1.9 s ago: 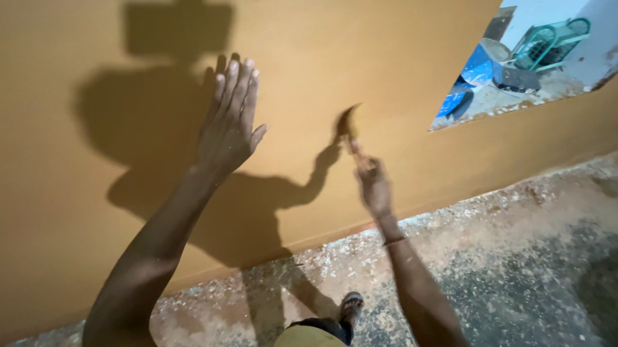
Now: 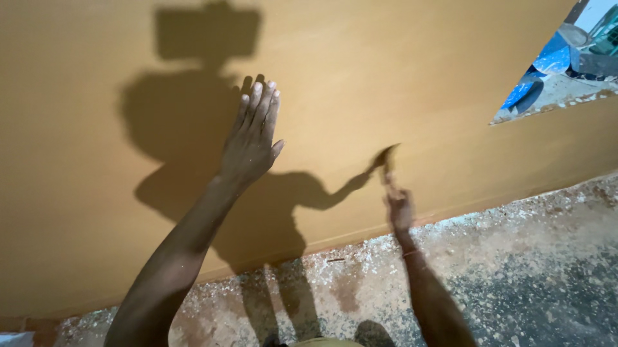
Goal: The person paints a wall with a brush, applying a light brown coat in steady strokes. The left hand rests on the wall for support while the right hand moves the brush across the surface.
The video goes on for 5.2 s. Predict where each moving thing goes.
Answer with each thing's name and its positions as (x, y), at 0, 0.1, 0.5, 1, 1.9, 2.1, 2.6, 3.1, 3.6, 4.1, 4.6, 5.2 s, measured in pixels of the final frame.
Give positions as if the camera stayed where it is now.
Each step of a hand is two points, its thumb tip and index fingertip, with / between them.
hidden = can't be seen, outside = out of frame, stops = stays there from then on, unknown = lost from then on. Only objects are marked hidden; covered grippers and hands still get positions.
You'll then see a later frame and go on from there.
wide paintbrush with orange handle: (388, 172) (317, 204) (377, 169) (257, 199) (285, 171) (258, 175) (374, 127) (346, 127) (314, 164) (424, 160) (247, 241) (315, 175)
left hand: (283, 143)/(274, 92) (282, 140)/(271, 88) (252, 135)/(229, 81) (221, 136)/(195, 81) (184, 149)/(157, 99) (190, 135)/(159, 80) (182, 129)/(151, 72) (199, 131)/(172, 74) (210, 139)/(187, 84) (211, 146)/(188, 95) (194, 141)/(167, 87) (102, 155)/(56, 100)
right hand: (405, 184)/(396, 180) (339, 218)/(333, 212) (382, 194)/(382, 188) (282, 223)/(284, 209) (313, 205)/(310, 191) (287, 206)/(290, 193) (368, 164)/(383, 158) (355, 166)/(362, 161) (332, 197)/(338, 189) (406, 186)/(417, 192) (273, 254)/(273, 242) (311, 209)/(319, 202)

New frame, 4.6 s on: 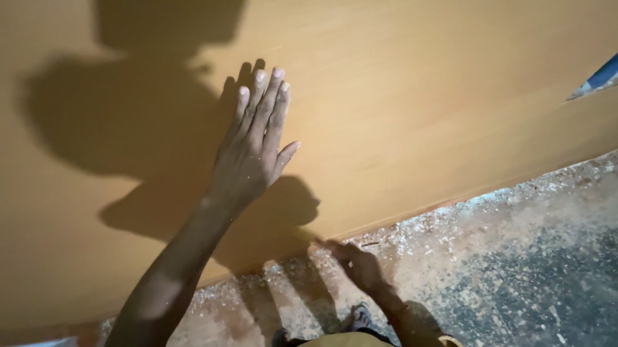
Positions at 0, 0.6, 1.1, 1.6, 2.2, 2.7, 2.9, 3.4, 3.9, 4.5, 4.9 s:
wide paintbrush with orange handle: (311, 239) (390, 168) (328, 175) (263, 180) (444, 137) (225, 179) (399, 120) (208, 160) (483, 73) (245, 122) (464, 64)
left hand: (299, 146)/(282, 85) (196, 168)/(154, 110) (149, 186)/(96, 128) (145, 186)/(94, 124) (120, 142)/(49, 70) (101, 110)/outside (47, 88)/outside (34, 79)/outside (75, 107)/outside (38, 104)/outside (59, 107)/outside
right hand: (342, 252)/(337, 239) (389, 206)/(393, 196) (347, 219)/(351, 206) (293, 224)/(291, 208) (423, 183)/(436, 183) (273, 212)/(275, 196) (402, 172)/(412, 169) (257, 204)/(262, 181) (466, 138)/(480, 136) (295, 173)/(299, 152) (445, 127)/(461, 125)

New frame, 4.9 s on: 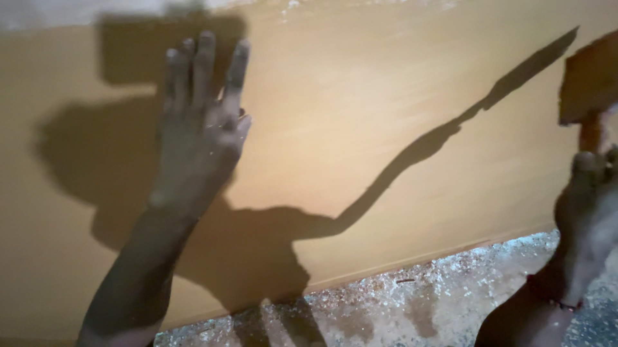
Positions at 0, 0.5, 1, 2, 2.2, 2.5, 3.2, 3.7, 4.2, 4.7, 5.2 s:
wide paintbrush with orange handle: (591, 101) (202, 224) (425, 159) (343, 192) (251, 238) (375, 201) (255, 257) (422, 194) (222, 212) (325, 160) (274, 151)
left hand: (248, 114)/(238, 42) (190, 134)/(127, 64) (151, 156)/(119, 87) (192, 186)/(178, 128) (206, 183)/(189, 131) (217, 186)/(200, 132) (241, 192)/(227, 138) (188, 190)/(164, 136) (135, 176)/(77, 115) (60, 146)/outside outside
right hand: (569, 154)/(582, 154) (266, 259)/(267, 231) (406, 212)/(428, 208) (349, 233)/(361, 220) (282, 274)/(287, 255) (382, 239)/(388, 226) (292, 288)/(291, 271) (413, 235)/(429, 234) (257, 255)/(266, 234) (329, 204)/(345, 199) (296, 212)/(311, 199)

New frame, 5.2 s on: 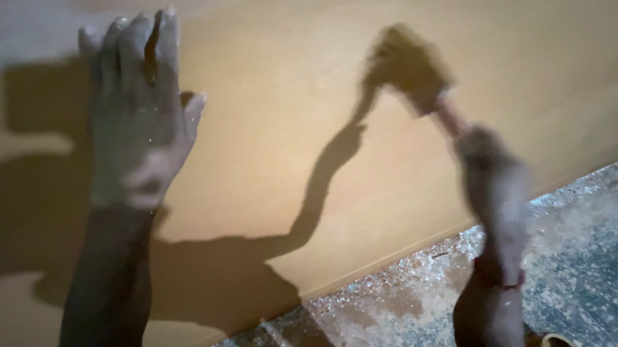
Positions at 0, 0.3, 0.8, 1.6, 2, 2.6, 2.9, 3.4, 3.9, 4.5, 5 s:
wide paintbrush with orange handle: (431, 93) (498, 64) (314, 130) (252, 188) (473, 131) (378, 165) (459, 158) (329, 211) (400, 185) (348, 193) (196, 256)
left hand: (205, 103)/(168, 20) (206, 110)/(179, 26) (172, 114)/(151, 45) (178, 134)/(165, 79) (201, 153)/(194, 93) (245, 159)/(237, 108) (250, 170)/(244, 120) (261, 180)/(248, 126) (228, 185)/(216, 133) (118, 191)/(96, 147) (48, 172)/(7, 128)
right hand: (463, 140)/(470, 129) (512, 106)/(510, 109) (359, 174)/(368, 153) (304, 221)/(305, 203) (469, 174)/(480, 172) (406, 197)/(403, 197) (457, 199)/(467, 195) (360, 239)/(359, 225) (404, 222)/(416, 216) (366, 235)/(375, 224) (249, 290)/(251, 263)

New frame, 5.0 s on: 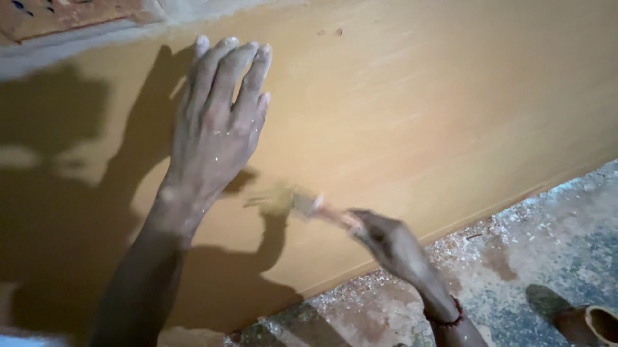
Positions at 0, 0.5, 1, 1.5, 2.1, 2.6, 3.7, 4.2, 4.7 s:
wide paintbrush with orange handle: (307, 204) (491, 96) (265, 143) (522, 35) (259, 138) (367, 52) (391, 109) (491, 103) (344, 175)
left hand: (263, 97)/(263, 49) (231, 52)/(231, 1) (227, 26)/(219, 14) (229, 29)/outside (211, 26)/outside (220, 38)/(212, 15) (222, 85)/(222, 28) (236, 109)/(241, 54) (250, 120)/(250, 67)
right hand: (360, 232)/(357, 211) (492, 147)/(507, 143) (323, 181)/(325, 154) (531, 88)/(544, 77) (324, 179)/(320, 151) (411, 90)/(421, 73) (421, 152)/(428, 140) (468, 141)/(495, 140) (369, 202)/(368, 192)

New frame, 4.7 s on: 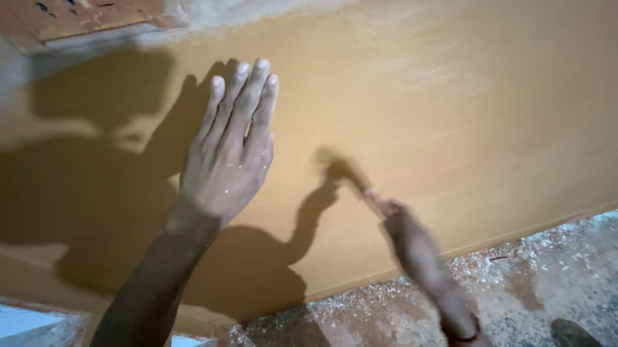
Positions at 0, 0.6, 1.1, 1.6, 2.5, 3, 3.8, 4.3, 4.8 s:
wide paintbrush with orange handle: (362, 188) (374, 205) (505, 184) (358, 249) (411, 205) (547, 177) (319, 203) (339, 210) (368, 209)
left hand: (265, 132)/(267, 79) (301, 159)/(295, 109) (327, 159)/(324, 111) (345, 160)/(341, 120) (343, 167)/(341, 125) (250, 190)/(233, 147) (178, 210)/(144, 168) (209, 210)/(178, 166) (213, 218)/(189, 177)
right hand: (387, 221)/(387, 209) (397, 240)/(392, 224) (508, 218)/(518, 213) (386, 274)/(380, 258) (435, 237)/(431, 218) (528, 214)/(533, 213) (339, 239)/(340, 222) (342, 247)/(346, 234) (377, 241)/(385, 227)

